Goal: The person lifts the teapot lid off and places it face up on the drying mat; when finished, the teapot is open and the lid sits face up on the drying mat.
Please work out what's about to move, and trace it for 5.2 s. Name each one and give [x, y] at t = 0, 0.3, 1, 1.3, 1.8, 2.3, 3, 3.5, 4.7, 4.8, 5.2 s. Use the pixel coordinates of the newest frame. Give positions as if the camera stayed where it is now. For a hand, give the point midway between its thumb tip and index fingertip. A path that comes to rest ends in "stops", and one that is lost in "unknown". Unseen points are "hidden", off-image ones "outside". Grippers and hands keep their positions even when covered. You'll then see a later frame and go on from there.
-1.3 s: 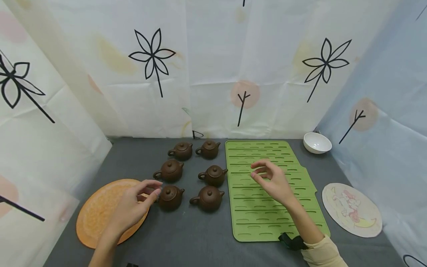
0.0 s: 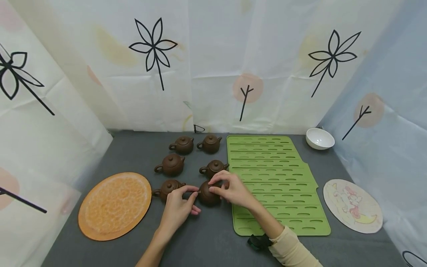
brown clay teapot lid: [209, 189] [209, 189] [225, 176] [237, 173] [248, 175] [262, 172] [285, 170] [295, 170] [297, 174] stops
right hand: [208, 189] [207, 189] [227, 176] [238, 170] [250, 170] [261, 172] [283, 169] [295, 169] [295, 170] [295, 170] [299, 169]

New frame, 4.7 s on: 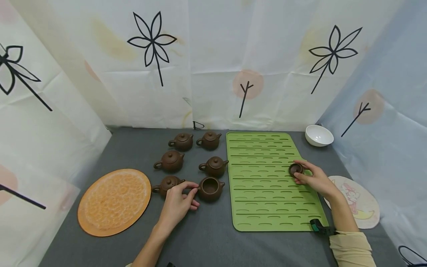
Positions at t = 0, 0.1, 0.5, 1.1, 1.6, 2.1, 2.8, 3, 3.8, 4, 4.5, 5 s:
brown clay teapot lid: [215, 162] [215, 162] [215, 162] [215, 162] [215, 162] [215, 162] [214, 163] [214, 162] [226, 156] [234, 154] [262, 149] [286, 147]
left hand: [197, 191] [197, 191] [197, 187] [200, 170] [202, 162] stops
right hand: [294, 167] [295, 167] [298, 165] [280, 156] [245, 158] [218, 159] [214, 161] [215, 160] [227, 155] [236, 153] [263, 146] [285, 146]

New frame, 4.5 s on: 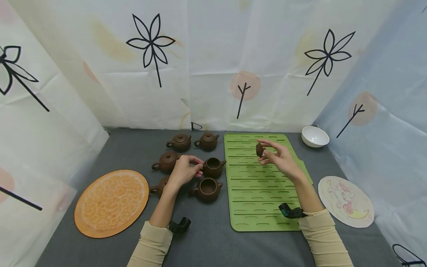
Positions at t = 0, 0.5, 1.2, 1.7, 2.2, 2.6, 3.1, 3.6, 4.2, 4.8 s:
brown clay teapot lid: [260, 150] [283, 148] [293, 154] [291, 158] stops
left hand: [202, 165] [202, 165] [202, 165] [202, 165] [202, 165] [200, 163] [198, 151] [200, 141] stops
right hand: [261, 146] [281, 146] [294, 151] [292, 156] [292, 155] [295, 153] [293, 145] [262, 136] [224, 132] [206, 133]

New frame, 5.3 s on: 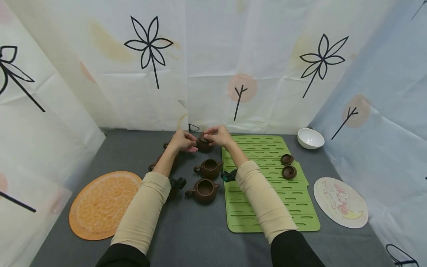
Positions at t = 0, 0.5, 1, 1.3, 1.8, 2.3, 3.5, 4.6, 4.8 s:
brown clay teapot lid: [205, 138] [213, 132] [233, 130] [249, 132] [267, 143] [272, 155] [271, 160] hidden hidden
left hand: [195, 142] [195, 141] [195, 142] [195, 141] [195, 142] [195, 142] [194, 140] [167, 138] [164, 140]
right hand: [203, 135] [213, 130] [234, 129] [250, 127] [267, 139] [273, 154] [271, 157] [235, 137] [224, 134]

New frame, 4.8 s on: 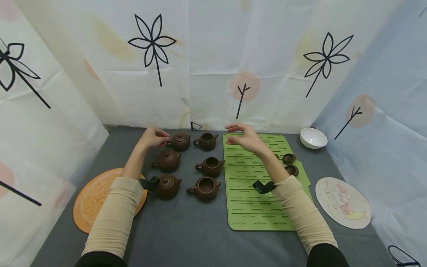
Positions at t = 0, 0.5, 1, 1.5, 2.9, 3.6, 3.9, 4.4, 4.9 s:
brown clay teapot lid: [180, 137] [180, 137] [180, 137] [178, 137] [183, 129] [217, 121] [233, 125] [256, 140] [273, 158]
right hand: [226, 133] [201, 128] [184, 130] [178, 136] [182, 127] [217, 120] [235, 123] [257, 136] [272, 157]

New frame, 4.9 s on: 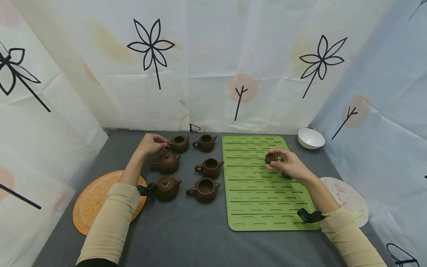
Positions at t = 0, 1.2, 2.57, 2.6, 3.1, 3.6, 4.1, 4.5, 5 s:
brown clay teapot lid: [271, 158] [274, 173] stops
left hand: [165, 144] [158, 148] [151, 164] stops
right hand: [270, 158] [273, 172] [236, 153] [234, 153] [204, 148] [176, 147] [164, 152] [164, 155] [164, 155]

